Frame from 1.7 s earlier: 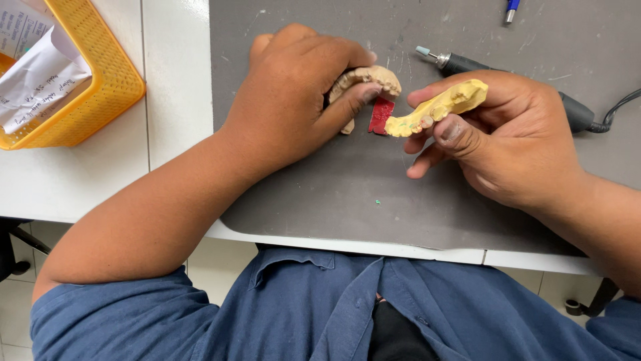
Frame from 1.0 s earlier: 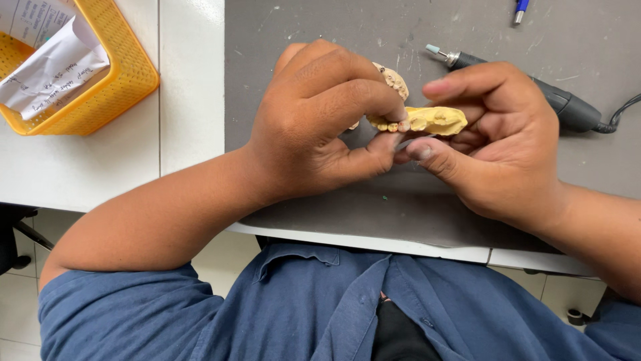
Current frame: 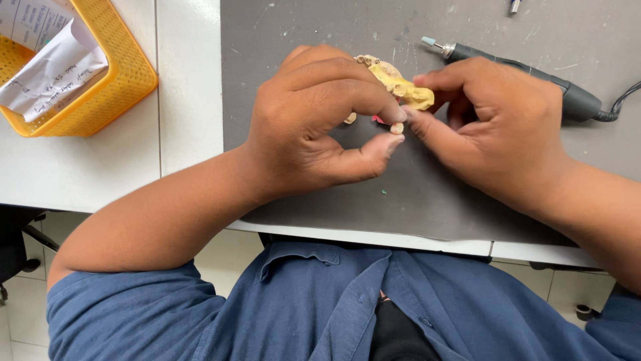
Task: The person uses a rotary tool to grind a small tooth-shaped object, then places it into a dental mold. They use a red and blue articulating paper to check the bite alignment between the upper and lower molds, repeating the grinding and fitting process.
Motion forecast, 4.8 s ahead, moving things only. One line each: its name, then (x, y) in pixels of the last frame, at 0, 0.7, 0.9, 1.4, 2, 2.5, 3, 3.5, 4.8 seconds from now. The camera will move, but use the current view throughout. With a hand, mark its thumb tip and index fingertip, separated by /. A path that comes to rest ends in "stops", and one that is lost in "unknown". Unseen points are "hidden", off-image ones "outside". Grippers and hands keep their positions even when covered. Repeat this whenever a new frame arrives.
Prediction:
yellow partial dental mold: (399, 85) (379, 121) stops
small tooth-shaped crown: (397, 128) (402, 124) (403, 122) (408, 123) (410, 117) (405, 119) (401, 118) (389, 102) (402, 153)
black corded rotary tool: (518, 78) (518, 78) (518, 78) (518, 78) (518, 78) (518, 78) (518, 78) (515, 64) (465, 131)
left hand: (391, 135)/(388, 118) (390, 132)/(396, 113) (388, 129)/(393, 112) (400, 133)/(397, 113) (401, 124)/(397, 104) (395, 124)/(392, 108) (392, 121)/(390, 102) (381, 112)/(373, 110) (397, 150)/(389, 141)
right hand: (410, 112)/(427, 80) (423, 126)/(411, 125) (429, 122)/(414, 121) (431, 128)/(419, 121) (430, 124)/(423, 115) (432, 118)/(420, 116) (421, 120)/(409, 113) (493, 76)/(506, 44) (410, 164)/(473, 124)

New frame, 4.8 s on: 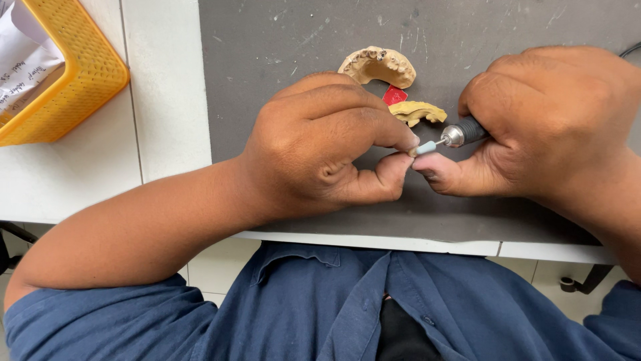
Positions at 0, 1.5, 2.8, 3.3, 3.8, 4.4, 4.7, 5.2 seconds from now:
left hand: (405, 148)/(399, 140) (404, 150)/(395, 145) (408, 156)/(400, 147) (411, 158)/(403, 147) (412, 158)/(402, 150) (413, 162)/(400, 150) stops

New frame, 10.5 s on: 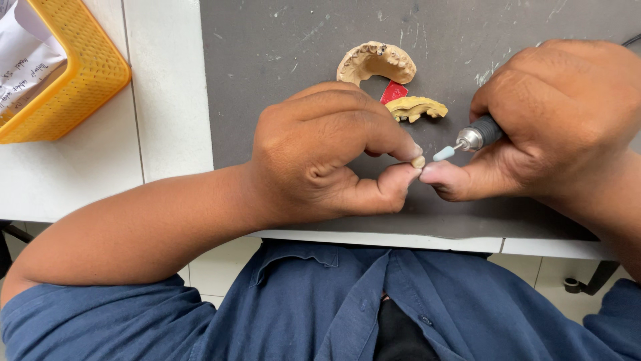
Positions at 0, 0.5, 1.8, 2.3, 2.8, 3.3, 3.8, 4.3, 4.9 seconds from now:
black corded rotary tool: (490, 128) (481, 133) (478, 132) stops
right hand: (424, 170)/(495, 113) (413, 174)/(488, 120) (412, 169)/(483, 117) (409, 171)/(483, 115) (410, 174)/(482, 117) stops

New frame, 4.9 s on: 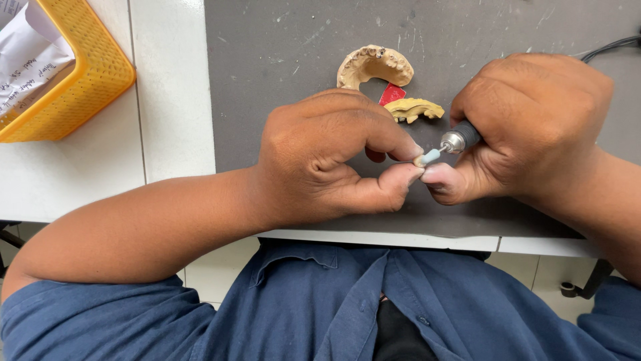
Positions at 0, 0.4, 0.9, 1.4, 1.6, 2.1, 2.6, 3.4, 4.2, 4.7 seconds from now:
small tooth-shaped crown: (420, 160) (418, 162) (414, 161) (413, 159) (417, 159) (422, 157) (417, 145) (387, 140) (413, 140) (419, 140)
black corded rotary tool: (470, 132) (470, 133) (466, 131) (467, 136) (472, 138) (489, 138) (552, 62) (552, 66) stops
left hand: (411, 167)/(402, 157) (412, 166)/(401, 155) (410, 163)/(398, 155) (410, 165)/(397, 155) (409, 164)/(397, 153) (415, 162)/(405, 149) (405, 158)/(403, 149) (373, 146)/(383, 136) (404, 138)/(388, 136) (403, 141)/(400, 140)
right hand: (409, 178)/(474, 121) (407, 176)/(474, 122) (406, 173)/(476, 118) (406, 171)/(475, 119) (407, 172)/(475, 120) (411, 163)/(483, 114) (495, 71)/(526, 58) (500, 74)/(515, 40) (458, 151)/(449, 112) (435, 155)/(423, 131)

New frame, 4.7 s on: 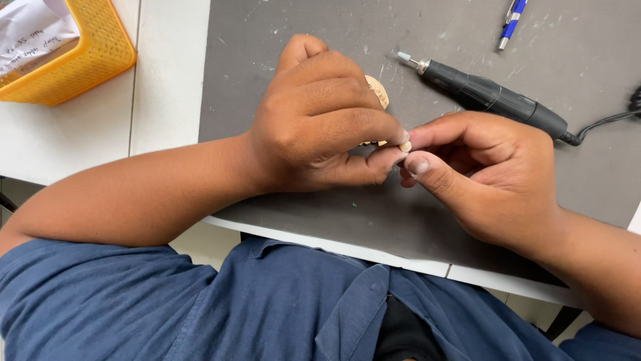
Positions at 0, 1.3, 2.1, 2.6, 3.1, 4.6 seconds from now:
yellow partial dental mold: (403, 132) (403, 132) (403, 132) (396, 127) (364, 114) (377, 130)
small tooth-shaped crown: (406, 146) (450, 106) (440, 95) (430, 101) (431, 104) hidden
left hand: (392, 145)/(391, 138) (369, 97)/(386, 32) (371, 147)/(400, 114) (394, 138)/(398, 116) (351, 63)/(369, 68) (346, 113)/(390, 80)
right hand: (418, 163)/(409, 144) (453, 115)/(445, 106) (443, 101)/(443, 90) (438, 108)/(425, 99) (440, 115)/(429, 101) (450, 119)/(431, 110)

